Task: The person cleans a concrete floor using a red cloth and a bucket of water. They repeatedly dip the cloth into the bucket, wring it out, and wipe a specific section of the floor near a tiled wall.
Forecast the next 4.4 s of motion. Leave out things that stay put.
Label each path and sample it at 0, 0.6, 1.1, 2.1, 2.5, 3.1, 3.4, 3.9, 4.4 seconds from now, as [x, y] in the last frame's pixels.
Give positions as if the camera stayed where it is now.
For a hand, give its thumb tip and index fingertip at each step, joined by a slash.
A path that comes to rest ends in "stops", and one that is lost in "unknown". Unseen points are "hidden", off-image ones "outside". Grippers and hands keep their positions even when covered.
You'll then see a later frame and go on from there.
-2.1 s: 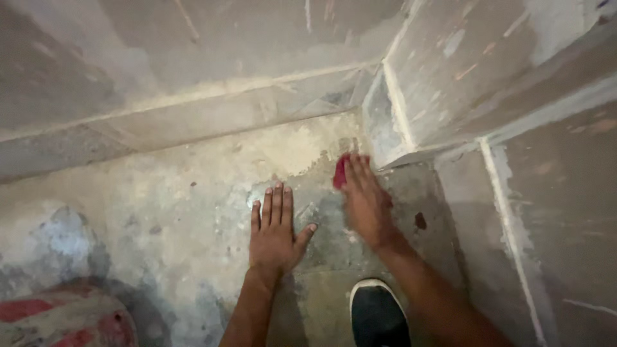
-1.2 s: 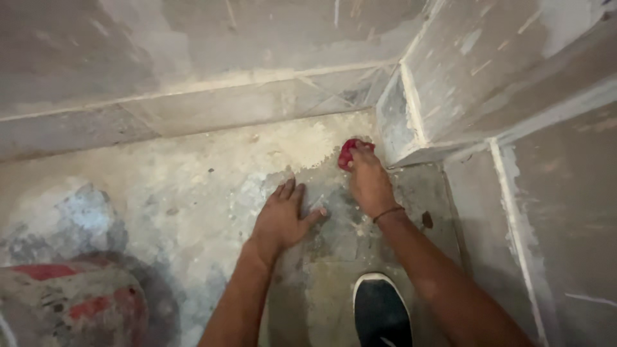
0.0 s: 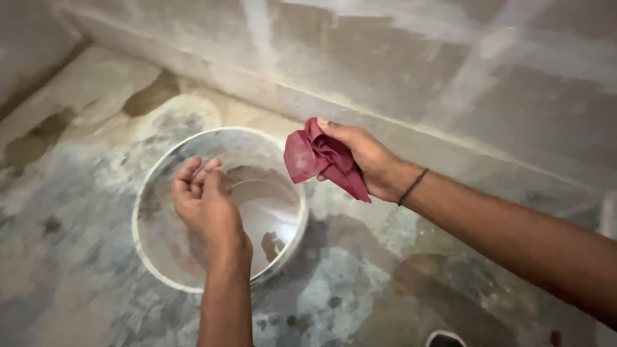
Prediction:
red cloth: [323, 157] [208, 239] [229, 274] [214, 266] [209, 260] [177, 235] [167, 194] [134, 205] [135, 210]
left hand: [218, 174]/[199, 159] [153, 238]/[118, 226] [124, 265]/[109, 249] [115, 268]/[104, 254] [113, 269]/[102, 256] [116, 263]/[95, 251] [121, 222]/[84, 209] [100, 196]/[126, 173] [109, 185]/[133, 165]
right hand: [324, 120]/[305, 140] [221, 240]/[216, 234] [234, 281]/[223, 272] [212, 269]/[191, 249] [203, 262]/[203, 262] [164, 249]/[161, 233] [161, 195]/[154, 176] [117, 191]/[121, 192] [92, 204]/[75, 190]

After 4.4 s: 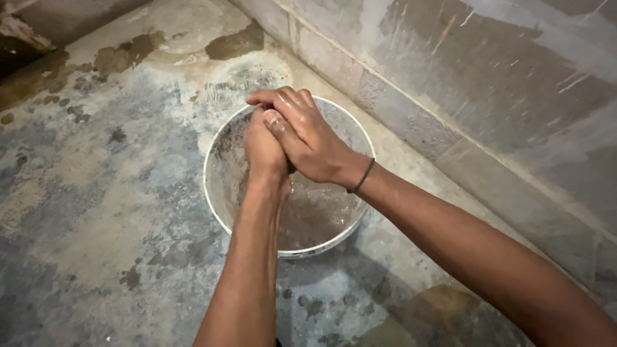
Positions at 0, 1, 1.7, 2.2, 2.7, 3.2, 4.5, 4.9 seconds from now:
red cloth: [281, 140] [287, 196] [274, 206] [293, 130] [294, 119] [294, 115] [254, 135] [272, 119]
left hand: [265, 107]/[287, 97] [243, 162]/[247, 152] [241, 152]/[242, 144] [264, 135]/[266, 123] [286, 144]/[291, 139] [226, 105]/[251, 115] [229, 119]/[232, 123] [224, 123]/[236, 118]
right hand: [269, 119]/[253, 100] [279, 180]/[261, 162] [271, 214]/[280, 211] [291, 113]/[278, 106] [263, 119]/[285, 120] [274, 76]/[279, 100] [260, 101]/[273, 125] [304, 61]/[300, 90]

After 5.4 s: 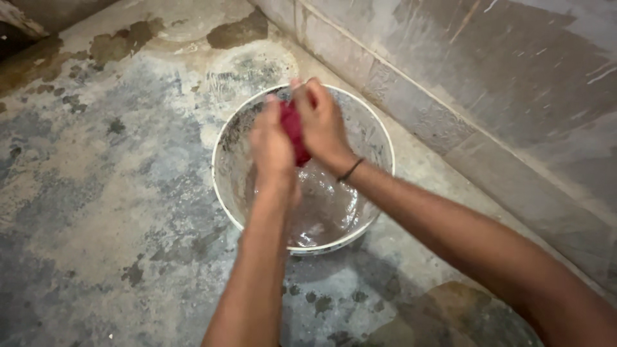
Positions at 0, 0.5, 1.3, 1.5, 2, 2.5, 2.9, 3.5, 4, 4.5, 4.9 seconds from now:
red cloth: [293, 130] [300, 104] [313, 88] [320, 61] [331, 47] [354, 103] [443, 145] outside outside outside [550, 329]
left hand: [267, 104]/[288, 115] [281, 110]/[310, 111] [301, 123]/[282, 99] [249, 119]/[242, 104] [272, 127]/[271, 115] [301, 126]/[300, 120] [426, 134]/[425, 117] outside/[608, 239] outside outside [573, 301]/[557, 293]
right hand: [296, 82]/[301, 106] [302, 101]/[303, 101] [276, 75]/[294, 91] [281, 55]/[308, 86] [308, 44]/[324, 69] [356, 58]/[329, 71] [469, 90]/[436, 93] outside outside outside [562, 315]/[570, 311]

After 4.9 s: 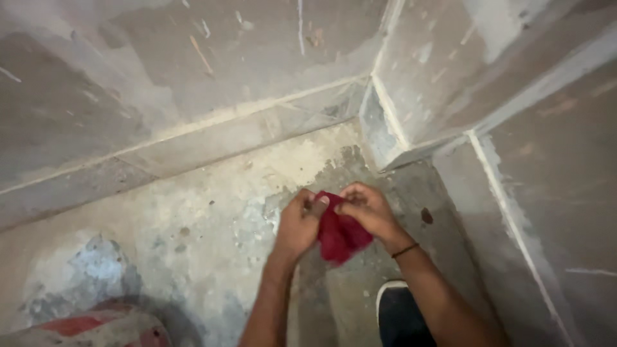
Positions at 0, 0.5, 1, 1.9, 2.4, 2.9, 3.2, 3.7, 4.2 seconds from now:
red cloth: [339, 229] [341, 188] [348, 180] [359, 192] [358, 168] [356, 157] [360, 174] [361, 163] [353, 145]
left hand: [324, 200]/[318, 201] [293, 189]/[270, 168] [312, 203]/[301, 188] [306, 203]/[297, 182] [302, 197]/[294, 178] [309, 188]/[293, 170] stops
right hand: [337, 207]/[338, 198] [336, 177]/[325, 161] [327, 206]/[334, 171] [364, 208]/[348, 195] [362, 191]/[352, 171] [357, 168]/[354, 148] [348, 194]/[355, 169] [353, 177]/[357, 162] [339, 162]/[348, 148]

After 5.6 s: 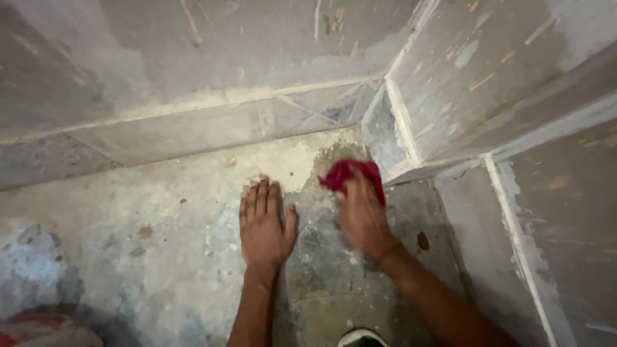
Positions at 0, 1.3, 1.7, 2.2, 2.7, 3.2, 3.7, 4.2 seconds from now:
red cloth: [353, 180] [351, 183] [343, 148] [345, 167] [350, 188] [343, 182] [330, 167] [336, 158]
left hand: [290, 208]/[272, 182] [288, 208]/[270, 183] [289, 208]/[272, 184] [289, 209]/[272, 184] [288, 210]/[272, 185] [288, 211]/[272, 187] [279, 210]/[267, 191] [242, 223]/[217, 196]
right hand: [341, 194]/[347, 189] [334, 199]/[343, 194] [330, 161]/[336, 153] [332, 181]/[343, 158] [335, 208]/[341, 187] [330, 202]/[338, 175] [318, 183]/[325, 154] [323, 172]/[326, 146]

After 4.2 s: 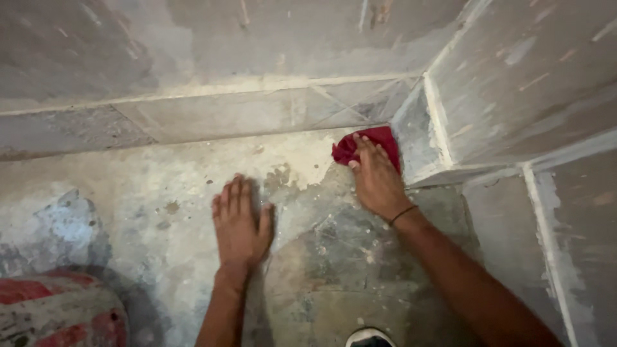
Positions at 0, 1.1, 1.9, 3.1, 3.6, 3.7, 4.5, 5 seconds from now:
red cloth: [367, 147] [320, 185] [356, 146] [342, 144] [300, 188] [315, 163] [351, 144] [342, 144]
right hand: [352, 161]/[358, 135] [326, 212]/[301, 193] [347, 168]/[338, 150] [340, 163]/[329, 146] [306, 213]/[289, 200] [326, 181]/[307, 171] [343, 165]/[335, 149] [346, 163]/[332, 148]

